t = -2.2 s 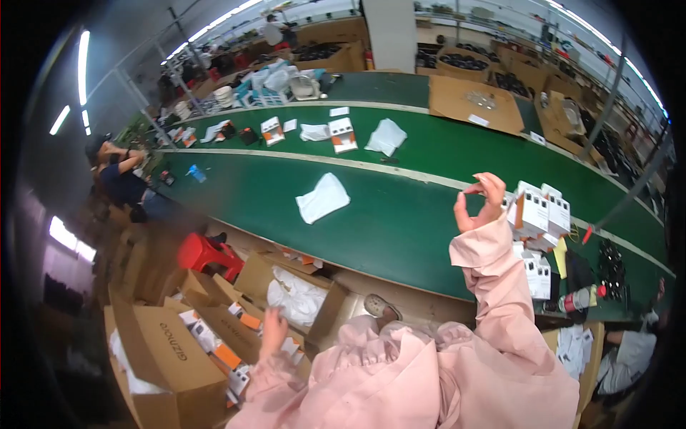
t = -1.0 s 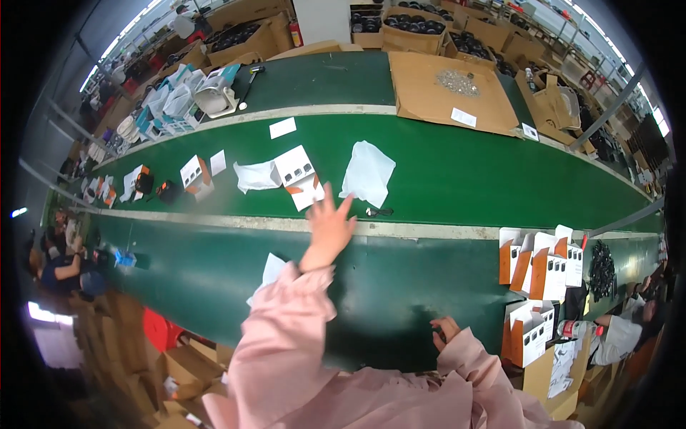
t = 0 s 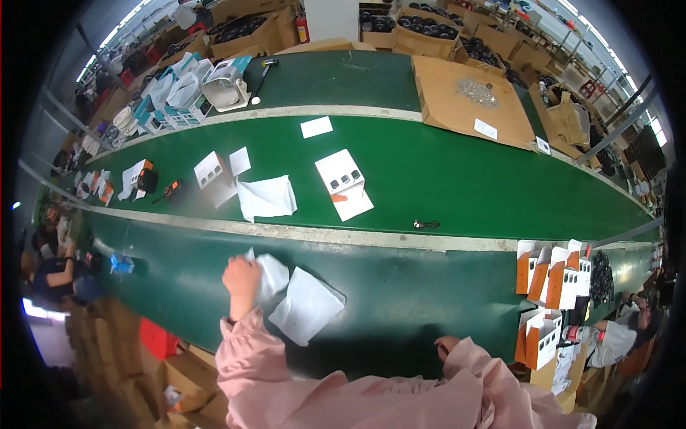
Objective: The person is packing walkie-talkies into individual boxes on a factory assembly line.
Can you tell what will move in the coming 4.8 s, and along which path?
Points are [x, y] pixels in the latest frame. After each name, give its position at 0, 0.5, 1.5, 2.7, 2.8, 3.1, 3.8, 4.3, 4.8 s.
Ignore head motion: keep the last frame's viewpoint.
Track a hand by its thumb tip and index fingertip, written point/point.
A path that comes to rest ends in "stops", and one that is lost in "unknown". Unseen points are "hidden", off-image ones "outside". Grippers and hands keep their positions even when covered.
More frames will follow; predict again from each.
white foam pouch: [269, 276] [248, 222] [251, 299] stops
white foam pouch: [267, 198] [286, 228] [206, 288] stops
white and orange box: [343, 183] [343, 183] [370, 180] [524, 417] [525, 417] [571, 350] [562, 338] stops
left hand: [254, 265]/[247, 264] [275, 216]/[276, 207] [376, 194]/[345, 177] [531, 406]/[537, 396] [534, 400]/[538, 389] [505, 388]/[508, 380] [448, 413]/[454, 404] [423, 383]/[422, 371] [326, 219]/[327, 206]
right hand: [441, 352]/[438, 346] [443, 351]/[440, 345] [449, 362]/[447, 356] [550, 426]/[541, 383] [551, 424]/[543, 382] [560, 371]/[584, 354] [553, 344]/[575, 326] [555, 355]/[573, 339] [504, 340]/[509, 323]

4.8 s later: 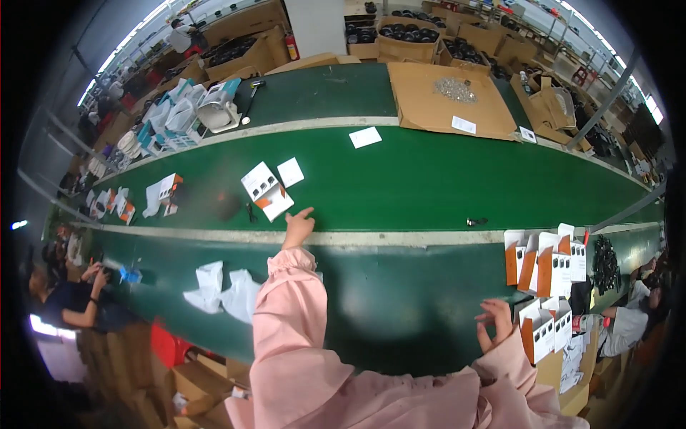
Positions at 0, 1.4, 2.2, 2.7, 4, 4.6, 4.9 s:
white and orange box: [266, 190] [520, 370] [568, 321] stops
black and orange walkie-talkie: [226, 203] [226, 203] [226, 203] [226, 203] [226, 203] [304, 195] [377, 274]
left hand: [312, 221]/[313, 209] outside/[504, 414] outside/[447, 416] outside/[476, 416] [348, 372]/[345, 352] [309, 213]/[295, 192] [397, 295]/[398, 275]
right hand: [485, 325]/[487, 307] [493, 401]/[552, 385] [545, 335]/[568, 318] [469, 406]/[476, 389] [515, 297]/[554, 266] [411, 274]/[423, 240] [408, 273]/[397, 271]

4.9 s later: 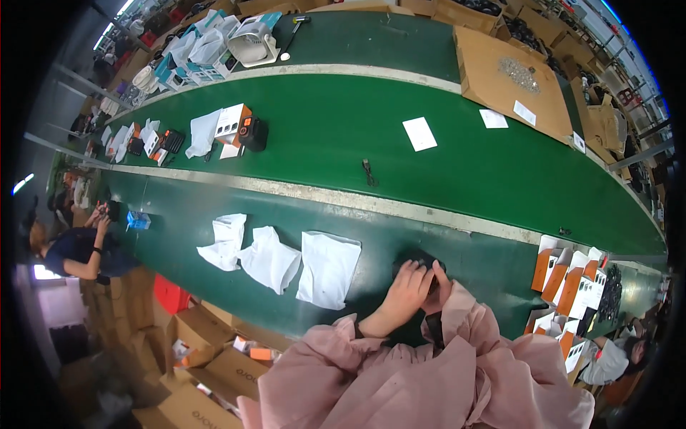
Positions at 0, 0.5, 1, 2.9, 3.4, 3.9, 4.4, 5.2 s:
white foam pouch: [328, 269] [328, 269] [321, 273] [451, 379] [449, 365] [292, 338] [300, 336] hidden
white foam pouch: [270, 258] [270, 258] [270, 258] [270, 258] [270, 258] [270, 258] [270, 258] [394, 333]
black and orange walkie-talkie: [416, 268] [481, 311] [481, 382] [519, 404] [518, 400] [486, 376] [467, 340] [414, 427]
left hand: [427, 289]/[434, 267] [322, 257]/[326, 250] [300, 257]/[299, 242] [407, 386]/[423, 382] [404, 390]/[406, 384] [291, 355]/[290, 356] [268, 329]/[254, 323] [366, 358]/[385, 341]
right hand: [441, 264]/[428, 257] [491, 300]/[482, 278] [477, 356]/[479, 326] [509, 380]/[527, 352] [508, 377]/[526, 349] [491, 358]/[499, 330] [477, 332]/[483, 298] [435, 389]/[416, 371]

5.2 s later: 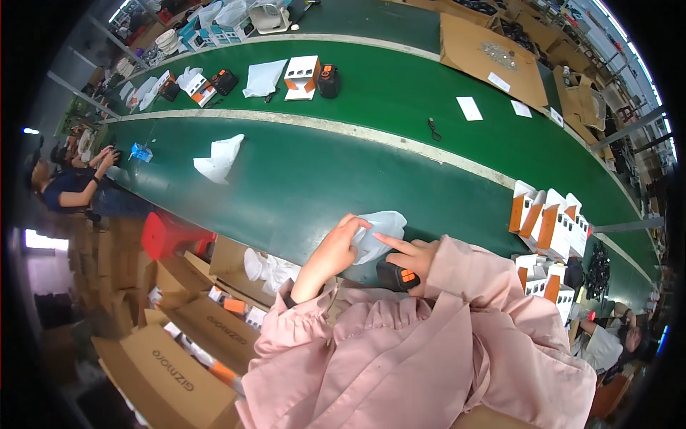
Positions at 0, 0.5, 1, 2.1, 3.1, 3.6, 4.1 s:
white foam pouch: [377, 233] [414, 246] [433, 249] [419, 262] [422, 258] [402, 244] [419, 252]
black and orange walkie-talkie: [399, 275] [430, 285] [476, 281] [418, 247] [416, 251] [420, 245] [438, 259]
left hand: [349, 246]/[368, 225] [393, 279]/[403, 262] [417, 264]/[419, 262] [419, 268]/[410, 239] [414, 269]/[409, 240] [416, 266]/[411, 236] [487, 217]/[478, 193]
right hand: [419, 289]/[398, 264] [444, 302]/[428, 272] [481, 306]/[486, 267] [438, 257]/[436, 250] [435, 269]/[442, 248] [428, 263]/[437, 234] [430, 279]/[443, 261]

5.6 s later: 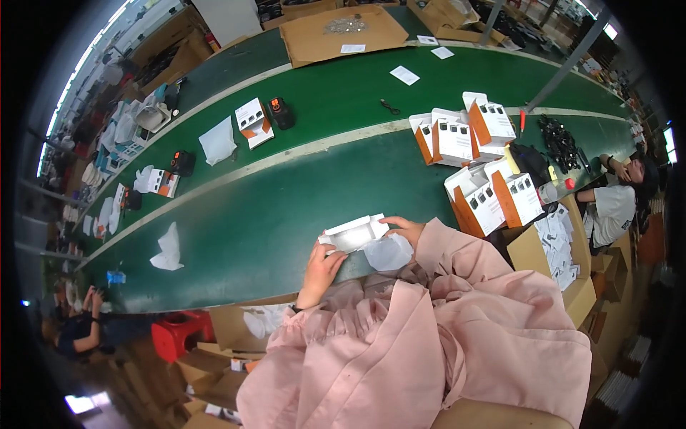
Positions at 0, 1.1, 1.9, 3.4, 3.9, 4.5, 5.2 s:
white foam pouch: [388, 252] [352, 247] [375, 128] [407, 74] stops
white and orange box: [353, 235] [351, 224] [365, 132] [399, 82] stops
black and orange walkie-talkie: [388, 252] [359, 246] [376, 112] [405, 73] stops
white and orange box: [254, 121] [254, 121] [254, 121] [324, 181] [340, 195] [356, 196] [320, 208]
left hand: [347, 260]/[346, 255] [354, 257]/[346, 233] [370, 157]/[354, 138] [299, 184]/[322, 186] [320, 209]/[338, 212] [330, 212]/[358, 214] [299, 221]/[324, 213]
right hand: [401, 262]/[386, 239] [360, 237]/[347, 223] [408, 217]/[407, 193] [350, 193]/[342, 179] [359, 210]/[356, 190] [369, 213]/[364, 188] [345, 153]/[351, 148]

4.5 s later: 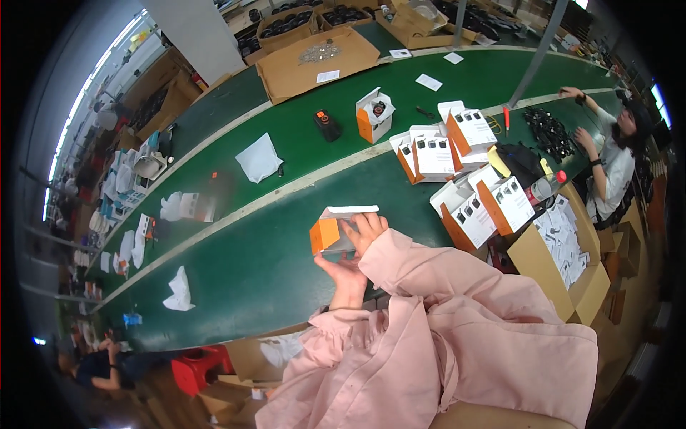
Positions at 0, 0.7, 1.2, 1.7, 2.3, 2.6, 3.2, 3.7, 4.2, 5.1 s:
white and orange box: [338, 232] [309, 245] [307, 229] stops
black and orange walkie-talkie: [327, 124] [327, 124] [341, 113] [320, 117] [328, 260] [388, 281] [406, 307] [398, 323] [392, 293] [419, 277]
white foam pouch: [258, 159] [258, 159] [258, 159] [239, 150] [301, 254] [337, 274] [339, 289] [350, 285] [383, 258] [386, 259]
white paper leaflet: hidden [317, 198] [340, 126] stops
left hand: [317, 249]/[347, 245] [293, 258]/[317, 248] [269, 202]/[258, 188] [251, 191]/[248, 182] [322, 308]/[320, 303] [313, 292]/[316, 291] [310, 271]/[330, 259] [323, 272]/[338, 258] [377, 297]/[374, 273] [369, 285]/[372, 278]
right hand: [354, 245]/[344, 222] [327, 189]/[332, 182] [346, 132]/[363, 112] [348, 129]/[355, 123] [372, 241]/[354, 250] [422, 273]/[392, 238] [439, 301]/[413, 276] [426, 320]/[399, 301] [416, 293]/[391, 276] [436, 284]/[415, 264]

